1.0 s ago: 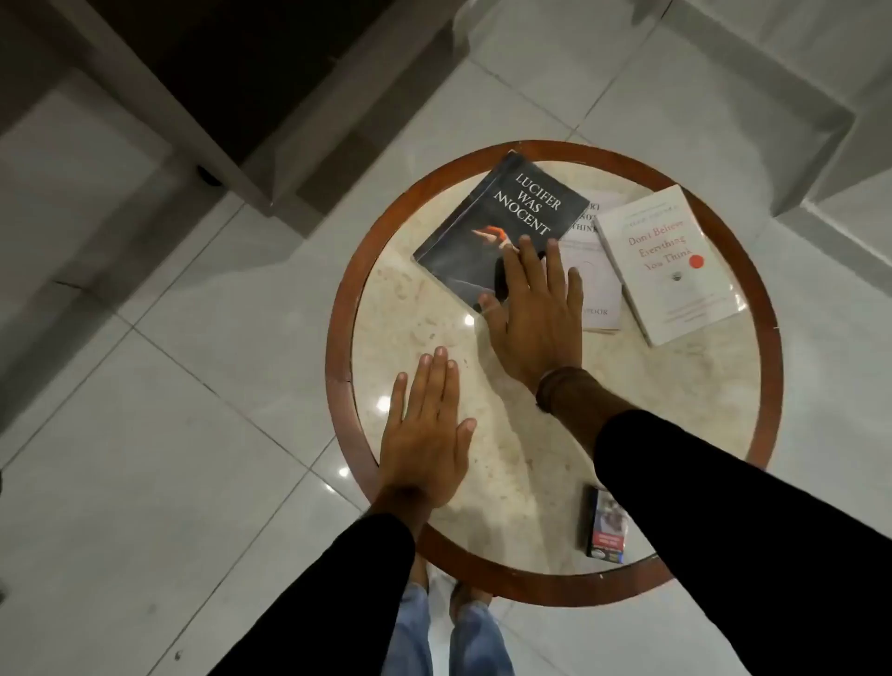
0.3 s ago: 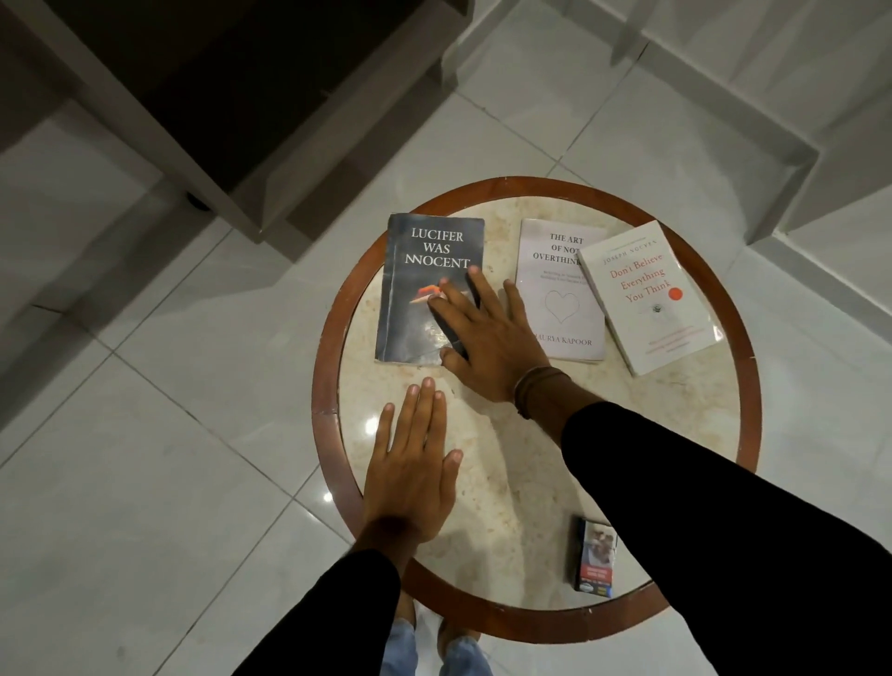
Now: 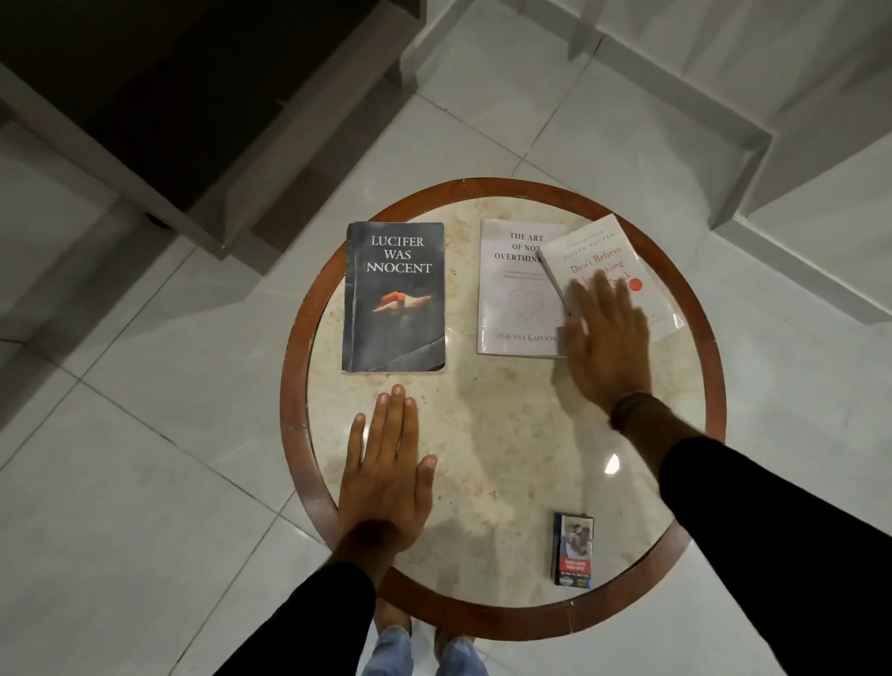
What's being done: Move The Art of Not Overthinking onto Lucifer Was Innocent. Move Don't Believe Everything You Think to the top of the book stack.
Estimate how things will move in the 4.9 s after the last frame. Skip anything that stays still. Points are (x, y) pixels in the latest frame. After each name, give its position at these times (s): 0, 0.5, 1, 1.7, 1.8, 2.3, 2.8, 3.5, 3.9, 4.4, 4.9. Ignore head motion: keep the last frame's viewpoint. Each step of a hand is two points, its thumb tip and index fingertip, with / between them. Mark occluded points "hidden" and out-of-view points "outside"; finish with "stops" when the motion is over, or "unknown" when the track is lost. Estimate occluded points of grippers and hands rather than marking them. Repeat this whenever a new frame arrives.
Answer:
black book Lucifer Was Innocent: (394, 297) (394, 297) (394, 297) (394, 297) (394, 297) (394, 297) (394, 297) (394, 297) (394, 297) (394, 297) (408, 367)
pale lilac book The Art of Not Overthinking: (520, 289) (520, 289) (520, 286) (416, 279) (395, 290) (386, 296) (386, 296) (386, 296) (386, 296) (386, 296) (408, 364)
white book Don't Believe Everything You Think: (612, 286) (642, 302) (644, 303) (644, 303) (644, 303) (644, 303) (618, 310) (550, 319) (427, 271) (393, 289) (396, 288)
left hand: (427, 449)/(406, 400) (428, 448)/(404, 402) (428, 447)/(406, 401) (427, 445)/(408, 404) (427, 445)/(407, 406) (426, 452)/(405, 400) (422, 452)/(401, 400) (421, 453)/(401, 401) (424, 454)/(403, 404) (429, 451)/(409, 405) (362, 296)/(338, 290)
right hand: (570, 318)/(580, 287) (589, 326)/(624, 308) (497, 315)/(559, 309) (452, 308)/(451, 294) (430, 313)/(434, 301) (531, 313)/(563, 307) (599, 344)/(655, 335) (574, 349)/(571, 334) (456, 301)/(452, 284) (415, 313)/(452, 319) (411, 289)/(434, 282)

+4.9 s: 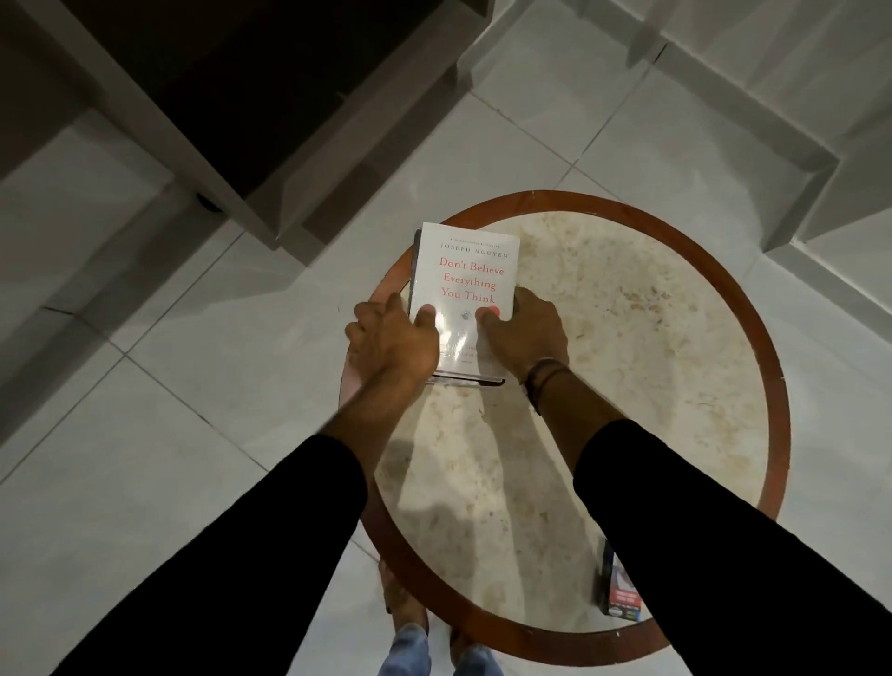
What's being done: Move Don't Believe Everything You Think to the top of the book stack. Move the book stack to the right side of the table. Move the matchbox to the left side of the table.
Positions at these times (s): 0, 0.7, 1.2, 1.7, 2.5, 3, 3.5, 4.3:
black book Lucifer Was Innocent: (467, 379) (479, 262) (472, 265) (657, 290) (723, 338) (656, 391) stops
pale lilac book The Art of Not Overthinking: (464, 375) (480, 281) (471, 282) hidden hidden hidden hidden hidden
white book Don't Believe Everything You Think: (464, 300) (479, 317) (470, 322) (647, 379) (708, 411) stops
small printed matchbox: (623, 587) (623, 587) (623, 587) (623, 587) (623, 587) (623, 587) (613, 583) (475, 353)
left hand: (432, 306)/(405, 297) (434, 336)/(400, 286) (433, 333)/(401, 294) (601, 410)/(602, 367) (676, 433)/(650, 380) (490, 460)/(470, 413) (429, 451)/(411, 400) (427, 451)/(412, 403)
right hand: (481, 303)/(500, 295) (496, 326)/(515, 289) (495, 327)/(506, 290) (674, 397)/(683, 381) (726, 432)/(744, 435) (638, 565)/(671, 548) (580, 590)/(628, 570) (455, 366)/(481, 346)

